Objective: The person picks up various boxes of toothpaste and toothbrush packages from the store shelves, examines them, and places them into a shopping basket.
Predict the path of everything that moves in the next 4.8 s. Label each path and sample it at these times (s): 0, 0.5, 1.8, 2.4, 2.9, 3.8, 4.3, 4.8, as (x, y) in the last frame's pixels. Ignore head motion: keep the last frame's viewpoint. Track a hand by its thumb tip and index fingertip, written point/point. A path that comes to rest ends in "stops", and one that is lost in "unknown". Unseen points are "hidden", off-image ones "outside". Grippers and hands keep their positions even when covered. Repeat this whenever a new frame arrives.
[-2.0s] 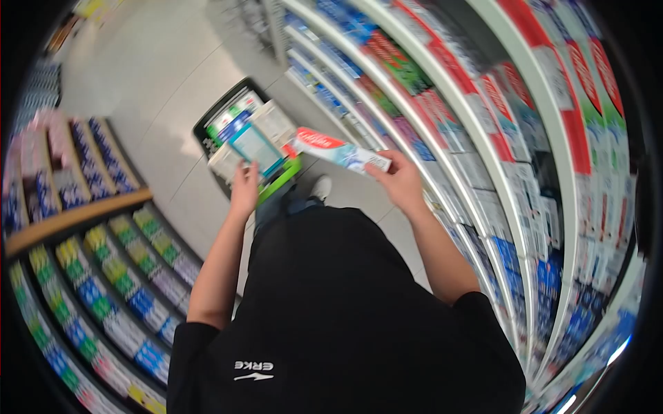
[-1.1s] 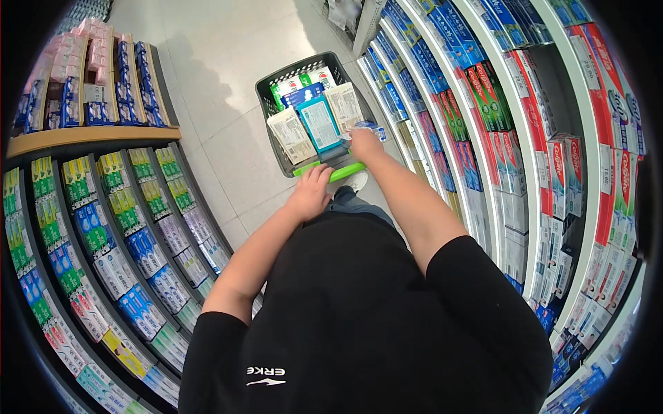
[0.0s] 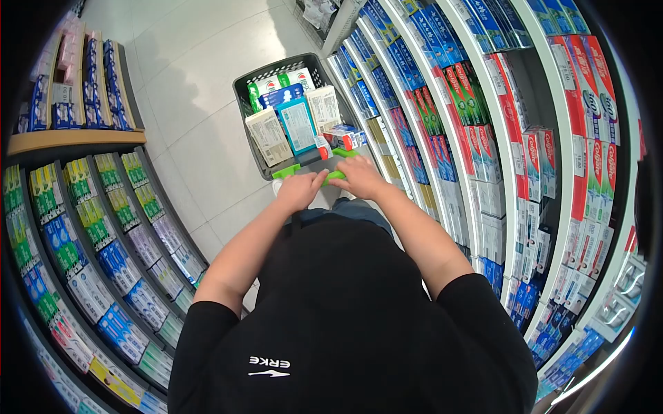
dark shopping basket with green handle: (290, 117) (314, 139) (327, 154) (341, 196) (354, 220) (355, 210) stops
red and white Colgate toothpaste box: (323, 146) (350, 165) (383, 238) stops
cream printed box: (324, 109) (324, 109) (324, 109) (324, 109) (324, 109) (365, 200) stops
left hand: (326, 177)/(314, 187) (352, 183)/(327, 161) (358, 208)/(349, 224) (381, 249)/(369, 256) (369, 246)/(355, 239) (380, 195)/(367, 195) (377, 174)/(364, 190) (376, 179)/(360, 186)
right hand: (332, 183)/(340, 172) (354, 219)/(356, 207) (368, 221)/(367, 212) (387, 256)/(382, 246) (394, 287)/(404, 275) (400, 289)/(412, 279) stops

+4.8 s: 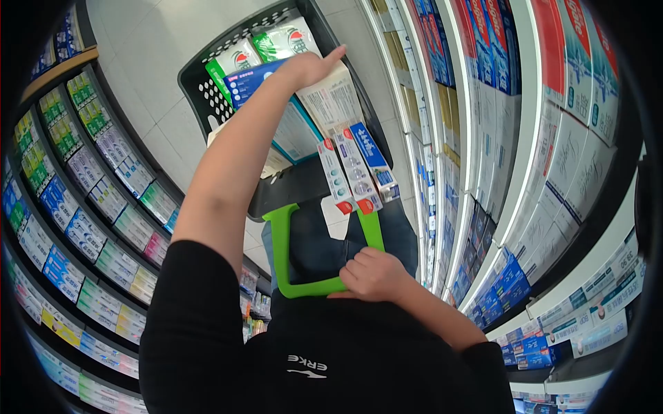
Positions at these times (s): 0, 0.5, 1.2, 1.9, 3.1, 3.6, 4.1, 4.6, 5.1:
red and white Colgate toothpaste box: (335, 175) (336, 170) (314, 171) (260, 140) (226, 94) (212, 64) (228, 49) (235, 64) (235, 64)
pair of toothpaste boxes, red-white and blue: (365, 167) (362, 163) (339, 162) (284, 137) (268, 78) (245, 47) (259, 36) (266, 52) (266, 52)
left hand: (342, 55)/(318, 69) (362, 164)/(332, 154) (336, 169)/(325, 160) (306, 195)/(289, 133) (245, 96)/(240, 79) (215, 42)/(230, 45) (203, 7)/(218, 24) (205, 36)/(204, 47) (283, 113)/(269, 90)
right hand: (335, 292)/(359, 279) (354, 209)/(381, 169) (330, 217)/(348, 174) (284, 164)/(304, 123) (269, 104)/(280, 60) (226, 34)/(246, 39) outside outside (333, 109)/(313, 84)

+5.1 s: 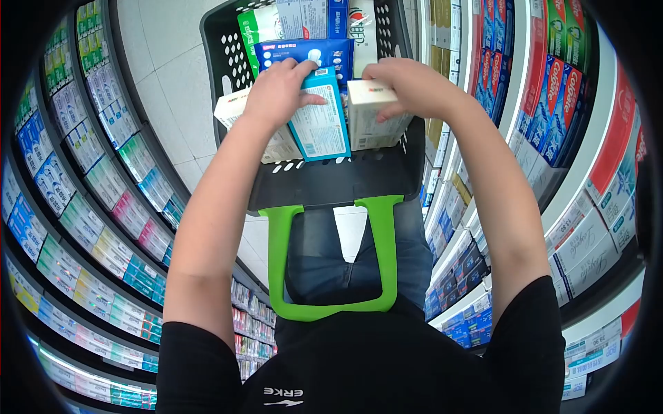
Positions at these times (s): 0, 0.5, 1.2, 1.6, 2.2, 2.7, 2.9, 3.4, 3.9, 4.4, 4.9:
cream printed box: (377, 114) (399, 163) (434, 204) (421, 178) (383, 121) (370, 113) (373, 114) (376, 130) stops
cream printed box: (254, 126) (254, 126) (254, 126) (254, 126) (254, 126) (254, 126) (254, 126) (263, 125) (236, 118) (382, 92) (329, 115)
teal box with white label: (319, 116) (318, 116) (306, 105) (306, 105) (318, 119) (318, 119) (319, 120) (314, 120) (316, 126) stops
left hand: (321, 102)/(312, 68) (317, 94)/(309, 57) (366, 110)/(370, 88) (365, 117)/(371, 96) (314, 103)/(312, 67) (315, 98)/(311, 69) (315, 100)/(311, 71) (260, 125)/(254, 86) (174, 61)/(187, 47) (263, 108)/(261, 91) (263, 119)/(263, 101)
right hand: (384, 117)/(371, 82) (422, 175)/(407, 142) (470, 219)/(469, 182) (448, 190)/(441, 151) (385, 120)/(374, 82) (365, 97)/(362, 57) (368, 98)/(366, 62) (326, 96)/(324, 77) (261, 110)/(263, 77) (453, 70)/(437, 45) (366, 97)/(357, 74)

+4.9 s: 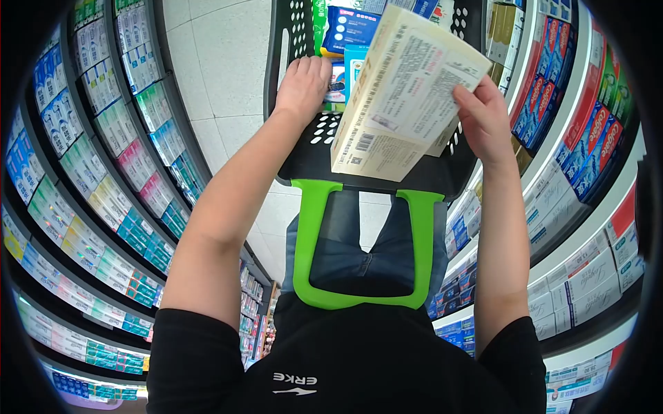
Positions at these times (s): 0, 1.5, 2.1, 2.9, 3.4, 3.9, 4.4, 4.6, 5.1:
red and white Colgate toothpaste box: outside outside outside (426, 9) (276, 407) (347, 311) (375, 222) (401, 205) (418, 211)
pair of toothpaste boxes, red-white and blue: (416, 7) (416, 7) outside (553, 57) outside (402, 391) (447, 250) (454, 227) (454, 221)
cream printed box: (407, 95) (316, 97) (310, 118) stops
left hand: (317, 84)/(322, 65) (309, 93)/(283, 52) (349, 266)/(342, 239) (294, 259)/(350, 219) (297, 387)/(340, 359) (362, 325)/(379, 294) (395, 206)/(392, 201) (409, 186)/(402, 188) (430, 189)/(411, 190)
right hand: (457, 89)/(446, 64) (393, 38)/(406, 4) outside unknown

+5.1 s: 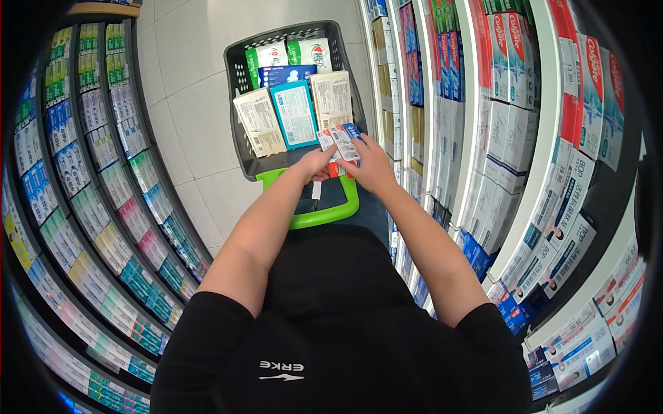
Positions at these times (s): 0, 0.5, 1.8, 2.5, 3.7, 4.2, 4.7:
dark shopping basket with green handle: (294, 101) (292, 103) (286, 89) (292, 84) stops
left hand: (337, 143)/(333, 157) (303, 184)/(292, 186) (279, 178)/(273, 179) (272, 167)/(268, 164) (270, 161)/(263, 162) stops
right hand: (343, 159)/(356, 141) (336, 182)/(349, 164) (313, 200)/(317, 182) (306, 192)/(311, 176) stops

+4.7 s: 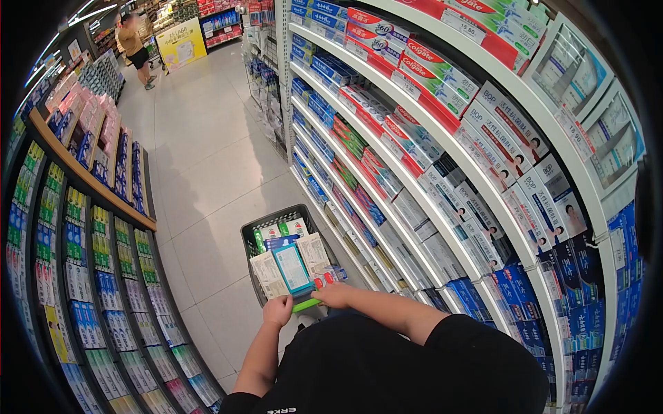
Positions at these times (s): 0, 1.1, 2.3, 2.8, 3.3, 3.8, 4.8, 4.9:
dark shopping basket with green handle: (288, 260) (290, 259) (297, 255) (298, 256) (297, 257) (296, 257) (296, 272) (296, 273)
left hand: (291, 297)/(288, 303) (277, 302)/(273, 301) (301, 340)/(301, 343) (302, 344)/(303, 346) (304, 348)/(306, 350) (309, 369)/(311, 371) (328, 318)/(317, 323) (328, 316)/(318, 325)
right hand: (320, 307)/(318, 299) (320, 308)/(318, 298) (340, 297)/(329, 292) (342, 298)/(328, 291) (345, 299)/(329, 291) (334, 304)/(326, 294) (342, 308)/(343, 300) (344, 307)/(345, 301)

